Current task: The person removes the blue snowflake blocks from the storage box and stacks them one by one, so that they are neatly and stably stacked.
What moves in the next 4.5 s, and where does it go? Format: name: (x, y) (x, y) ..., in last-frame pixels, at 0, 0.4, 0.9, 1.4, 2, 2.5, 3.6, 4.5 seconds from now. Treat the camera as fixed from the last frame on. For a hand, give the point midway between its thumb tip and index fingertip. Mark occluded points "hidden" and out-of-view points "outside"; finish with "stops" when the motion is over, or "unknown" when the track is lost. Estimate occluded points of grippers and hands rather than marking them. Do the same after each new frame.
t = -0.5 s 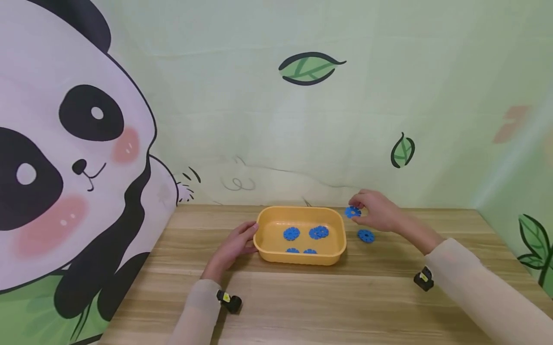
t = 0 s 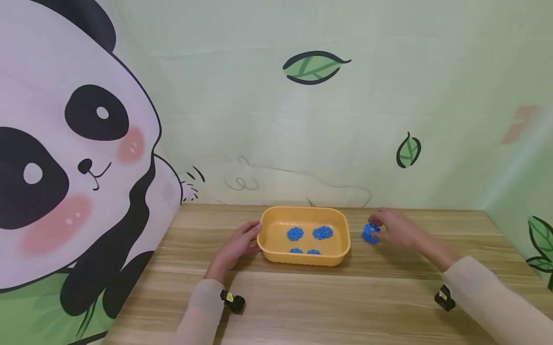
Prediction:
right hand: (358, 225) (360, 229) (359, 229) (358, 231) (358, 232) (357, 232) (352, 221) (295, 227)

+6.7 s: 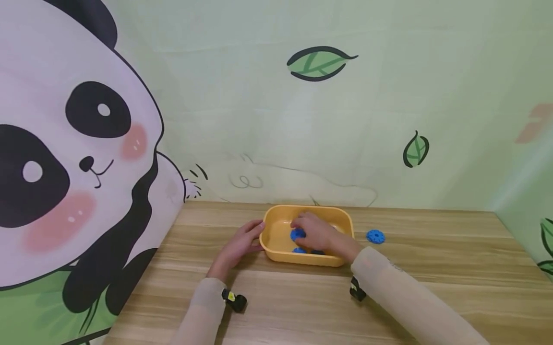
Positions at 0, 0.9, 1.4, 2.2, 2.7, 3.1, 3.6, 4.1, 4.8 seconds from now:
blue snowflake block: (298, 234) (357, 222) (379, 232) stops
right hand: (290, 229) (344, 219) (366, 227) (362, 229) (361, 230) (362, 230) (361, 229) (360, 226) (308, 219)

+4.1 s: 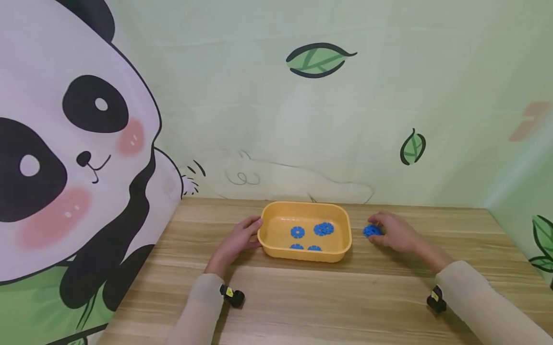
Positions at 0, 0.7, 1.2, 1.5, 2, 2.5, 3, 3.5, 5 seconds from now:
blue snowflake block: (297, 232) (297, 232) (297, 232) (297, 232) (297, 233) (300, 234) (302, 232) (300, 232) (310, 227)
right hand: (357, 223) (305, 216) (295, 227) (294, 228) (293, 229) (295, 229) (295, 227) (294, 227) (303, 224)

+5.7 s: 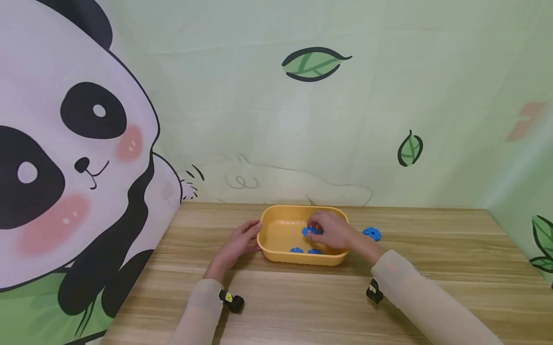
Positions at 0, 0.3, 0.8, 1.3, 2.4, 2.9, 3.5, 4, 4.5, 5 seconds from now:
blue snowflake block: (309, 232) (309, 232) (310, 232) (318, 224) (375, 226) (373, 231) stops
right hand: (302, 228) (302, 228) (302, 228) (311, 221) (363, 222) (362, 227) (359, 227) (359, 228) (353, 218) (317, 222)

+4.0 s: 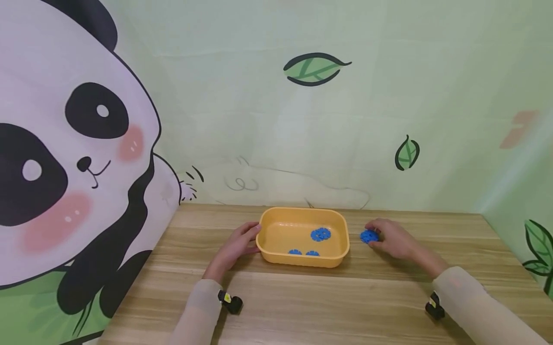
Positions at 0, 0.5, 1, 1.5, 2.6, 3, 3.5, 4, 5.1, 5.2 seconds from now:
right hand: (357, 231) (351, 221) (316, 224) (309, 229) (308, 232) (309, 231) (309, 232) (308, 232) (306, 226) (308, 224)

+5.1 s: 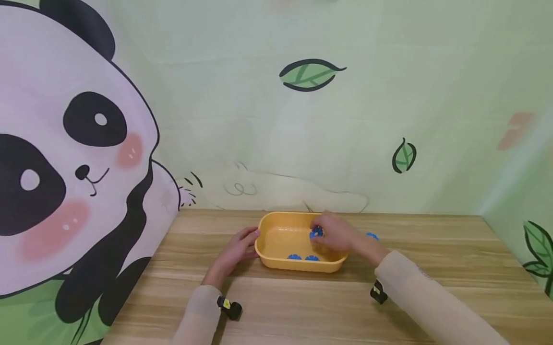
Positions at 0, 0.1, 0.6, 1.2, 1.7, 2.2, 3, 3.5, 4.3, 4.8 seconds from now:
blue snowflake block: (316, 232) (317, 231) (346, 218) (362, 227) (359, 229) (359, 229) (366, 233) stops
right hand: (305, 230) (307, 228) (332, 217) (348, 225) (345, 227) (345, 227) (351, 228) (354, 229) (353, 233) (351, 235)

